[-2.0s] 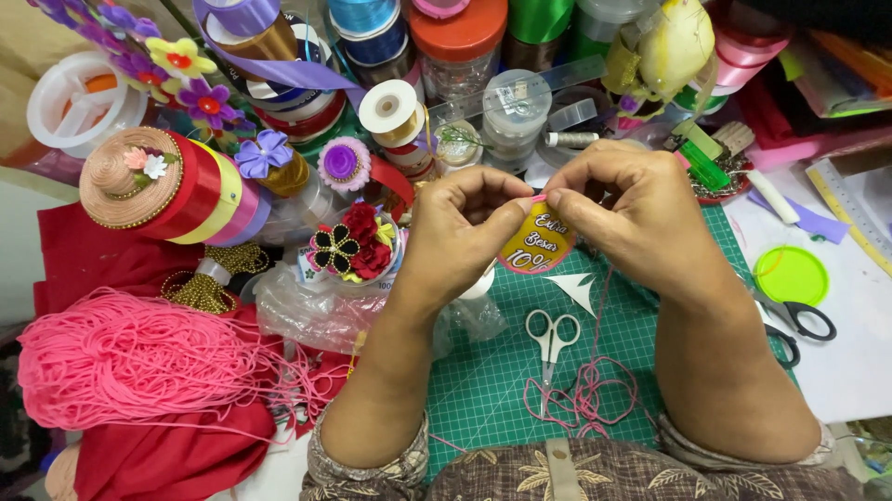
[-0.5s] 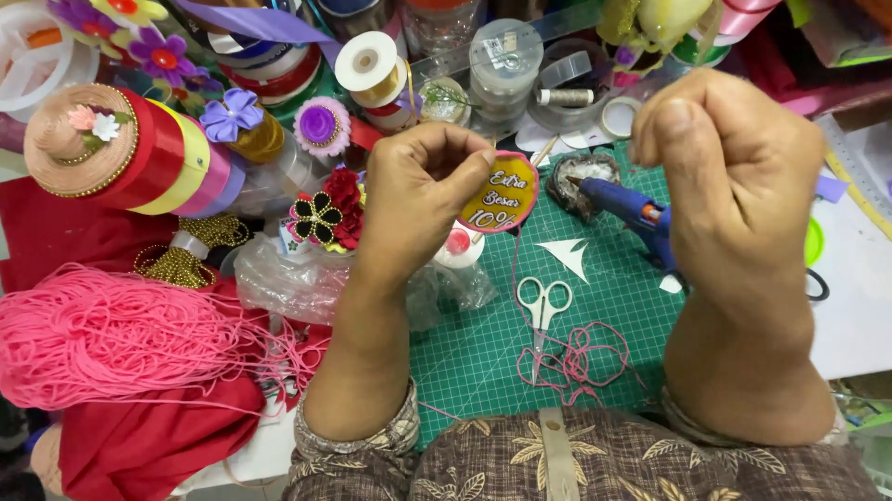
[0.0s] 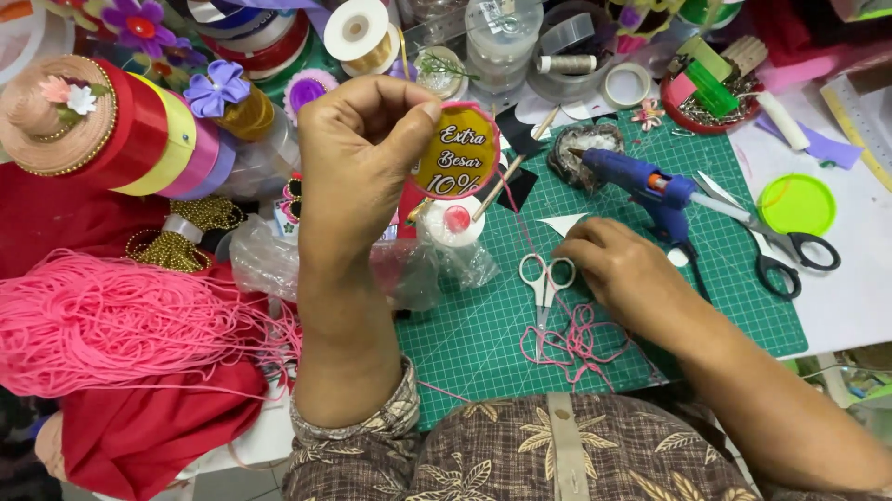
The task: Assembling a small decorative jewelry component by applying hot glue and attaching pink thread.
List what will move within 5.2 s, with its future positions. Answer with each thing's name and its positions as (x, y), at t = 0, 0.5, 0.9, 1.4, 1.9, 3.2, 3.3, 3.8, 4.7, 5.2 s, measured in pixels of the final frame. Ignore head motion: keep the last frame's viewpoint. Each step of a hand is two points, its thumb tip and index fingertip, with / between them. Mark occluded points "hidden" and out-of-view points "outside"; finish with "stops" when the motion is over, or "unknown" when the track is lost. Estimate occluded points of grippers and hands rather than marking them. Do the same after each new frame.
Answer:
pink thread-wrapped disc with yellow label: (454, 150) (466, 161) (489, 164) (528, 177) (530, 173) (526, 152) (526, 151) (527, 151) (518, 169) (509, 193)
small white-handled scissors: (544, 296) (588, 273) (612, 260) (570, 228) (572, 223) (581, 230) (580, 230) (580, 230) (586, 222) (580, 232)
loose length of pink thread: (574, 342) (550, 328) stops
left hand: (434, 104)/(439, 109) (456, 117)/(457, 123) (482, 122)/(484, 128) (524, 139)/(525, 148) (525, 138)/(529, 148) (529, 135)/(522, 137) (528, 134)/(521, 137) (529, 137)/(522, 136) (529, 155)/(523, 150) (515, 171)/(515, 174)
right hand: (574, 263)/(557, 253) (615, 284)/(615, 265) (583, 301)/(627, 295) (545, 265)/(593, 262) (547, 262)/(594, 260) (557, 268)/(599, 271) (557, 268)/(598, 270) (555, 269)/(600, 270) (573, 265)/(617, 257) (570, 279)/(611, 271)

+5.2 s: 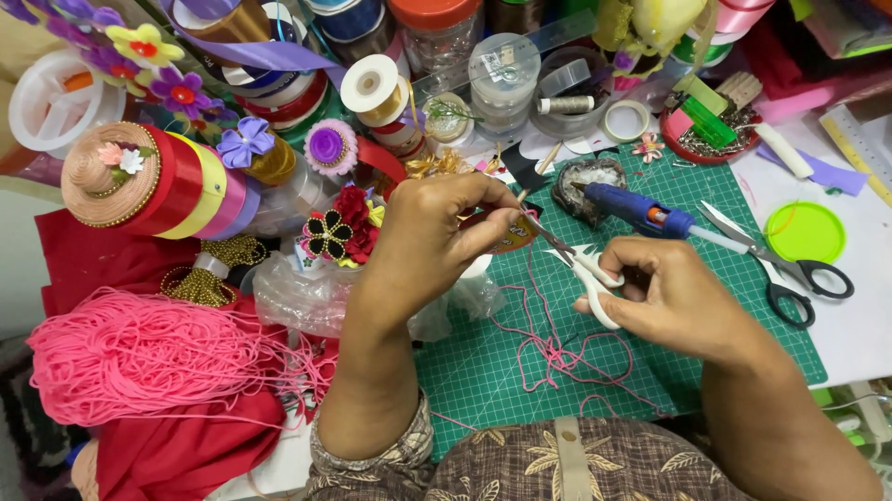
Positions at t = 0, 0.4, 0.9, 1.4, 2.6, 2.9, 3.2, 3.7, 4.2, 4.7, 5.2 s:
pink thread-wrapped disc with yellow label: (509, 231) (510, 231) (509, 232) (509, 229) (555, 246) (552, 238) (557, 215) (628, 209) (639, 216) (642, 224) (639, 224)
small white-handled scissors: (578, 266) (581, 269) (580, 276) (581, 273) (554, 329) stops
green lighter: (709, 122) (709, 122) (709, 122) (709, 122) (692, 111) (802, 71) (812, 189) (640, 261) (634, 257) stops
left hand: (513, 211)/(513, 213) (512, 212)/(512, 214) (511, 212)/(509, 215) (509, 207)/(509, 212) (549, 224)/(550, 216) (550, 210)/(554, 203) (552, 195)/(552, 186) (621, 208)/(620, 209) (636, 215)/(635, 212) (639, 220)/(644, 216) (641, 224)/(641, 220)
right hand: (575, 309)/(614, 302) (576, 309)/(617, 303) (575, 311)/(628, 311) (572, 302)/(628, 315) (701, 132)/(700, 113) (780, 88)/(804, 60) (782, 199)/(753, 170) (664, 220)/(598, 274) (636, 219)/(603, 278) (638, 218)/(599, 287) (639, 217)/(598, 285)

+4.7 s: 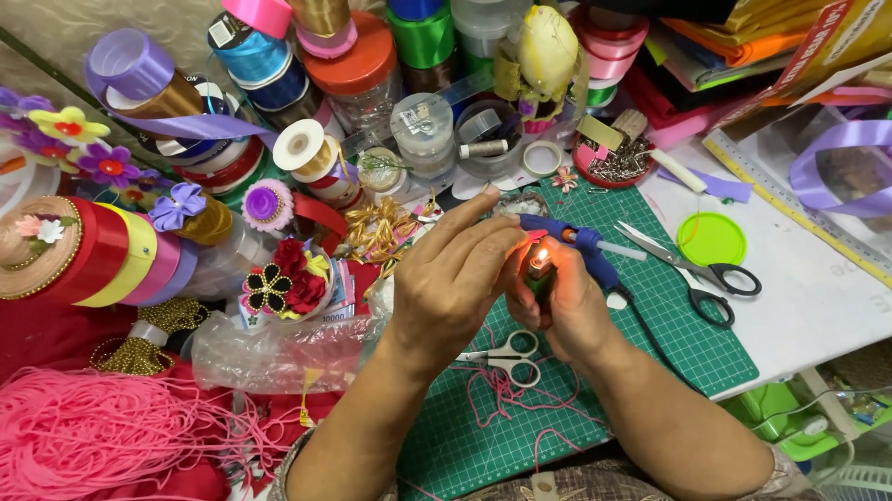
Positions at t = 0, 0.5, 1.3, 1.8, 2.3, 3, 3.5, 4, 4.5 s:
pink thread-wrapped disc with yellow label: (530, 239) (530, 241) (476, 240) (492, 255) (482, 271) (493, 261) (494, 280) (477, 289) (471, 285)
green lighter: (539, 276) (541, 271) (662, 142) (615, 173) stops
left hand: (527, 236)/(530, 232) (532, 240)/(530, 236) (457, 218)/(460, 215) (475, 225)/(478, 223) (474, 250)/(449, 180) (360, 215)/(428, 195) (502, 280)/(488, 226) (481, 289)/(460, 244) (475, 288)/(474, 250)
right hand: (546, 240)/(525, 308) (546, 238)/(523, 306) (659, 156)/(657, 155) (680, 119)/(670, 123) (501, 267)/(498, 252) (511, 260)/(513, 247) (516, 259)/(515, 235) (636, 309)/(620, 322) (597, 293)/(610, 244)

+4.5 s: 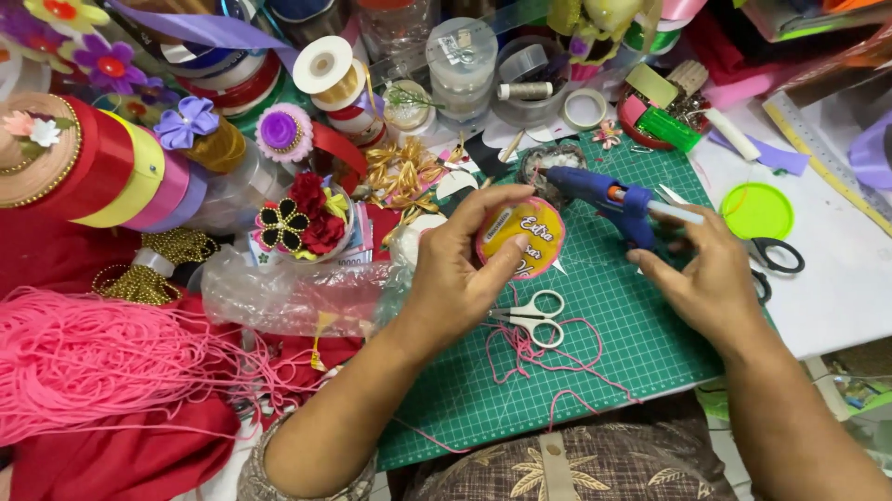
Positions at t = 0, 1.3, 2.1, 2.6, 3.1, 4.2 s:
pink thread-wrapped disc with yellow label: (520, 237) (521, 235) (523, 232) (526, 233) (523, 231) (478, 208)
blue hot glue gun: (612, 198) (670, 267) (655, 268) (654, 270) (656, 269) (638, 168)
left hand: (524, 240)/(528, 197) (525, 240)/(535, 210) (524, 241)/(515, 179) (529, 239)/(532, 203) (527, 237)/(526, 202) (483, 209)/(468, 162)
right hand: (633, 259)/(654, 208) (654, 298)/(661, 269) (633, 301)/(644, 267) (632, 297)/(642, 284) (634, 296)/(647, 284) (634, 194)/(639, 198)

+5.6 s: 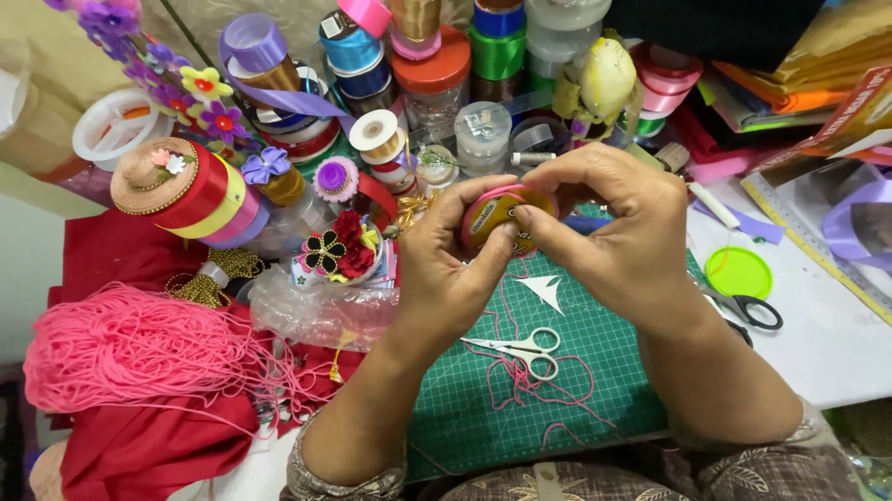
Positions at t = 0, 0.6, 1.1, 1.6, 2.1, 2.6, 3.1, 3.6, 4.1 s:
pink thread-wrapped disc with yellow label: (509, 221) (499, 224) (503, 229) (499, 240) (487, 234) (489, 235) (492, 234) (482, 220) (477, 192)
left hand: (513, 224)/(511, 181) (509, 234)/(511, 190) (516, 234)/(517, 195) (492, 216)/(511, 205) (471, 205)/(490, 198) (486, 211)/(501, 201) (485, 207)/(501, 199) (464, 191)/(479, 184) (423, 165)/(470, 155)
right hand: (510, 204)/(524, 188) (521, 194)/(525, 194) (528, 194)/(523, 197) (527, 207)/(517, 200) (542, 166)/(534, 199) (513, 200)/(513, 201) (515, 194)/(514, 202) (566, 152)/(544, 167) (721, 135)/(700, 153)

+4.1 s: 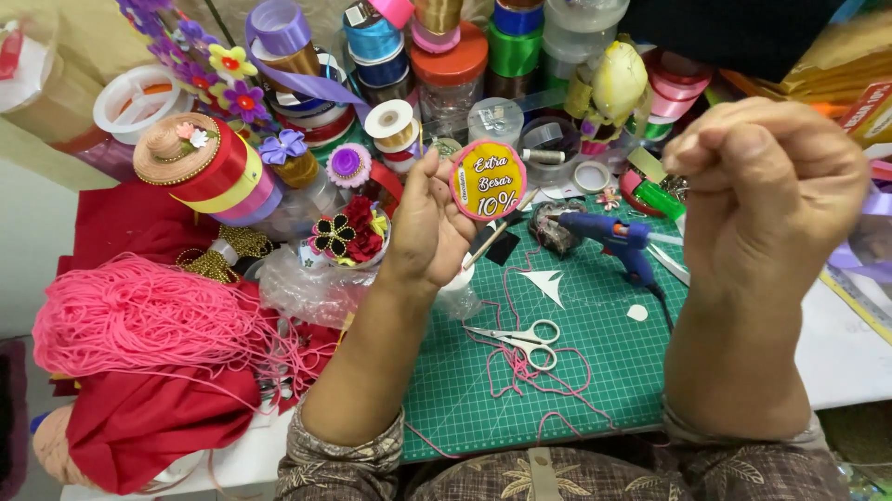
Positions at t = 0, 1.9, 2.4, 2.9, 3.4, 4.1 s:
pink thread-wrapped disc with yellow label: (488, 181) (479, 177) (497, 188) (509, 192) (524, 198) (510, 182)
left hand: (437, 151)/(483, 145) (518, 195)/(426, 165) (530, 205)/(475, 188) (543, 211)/(487, 188) (552, 220)/(506, 195) (504, 191)/(446, 118)
right hand: (728, 127)/(707, 146) outside/(878, 193) (555, 171)/(547, 150) (537, 172)/(539, 157) (562, 164)/(552, 132) (528, 167)/(534, 131)

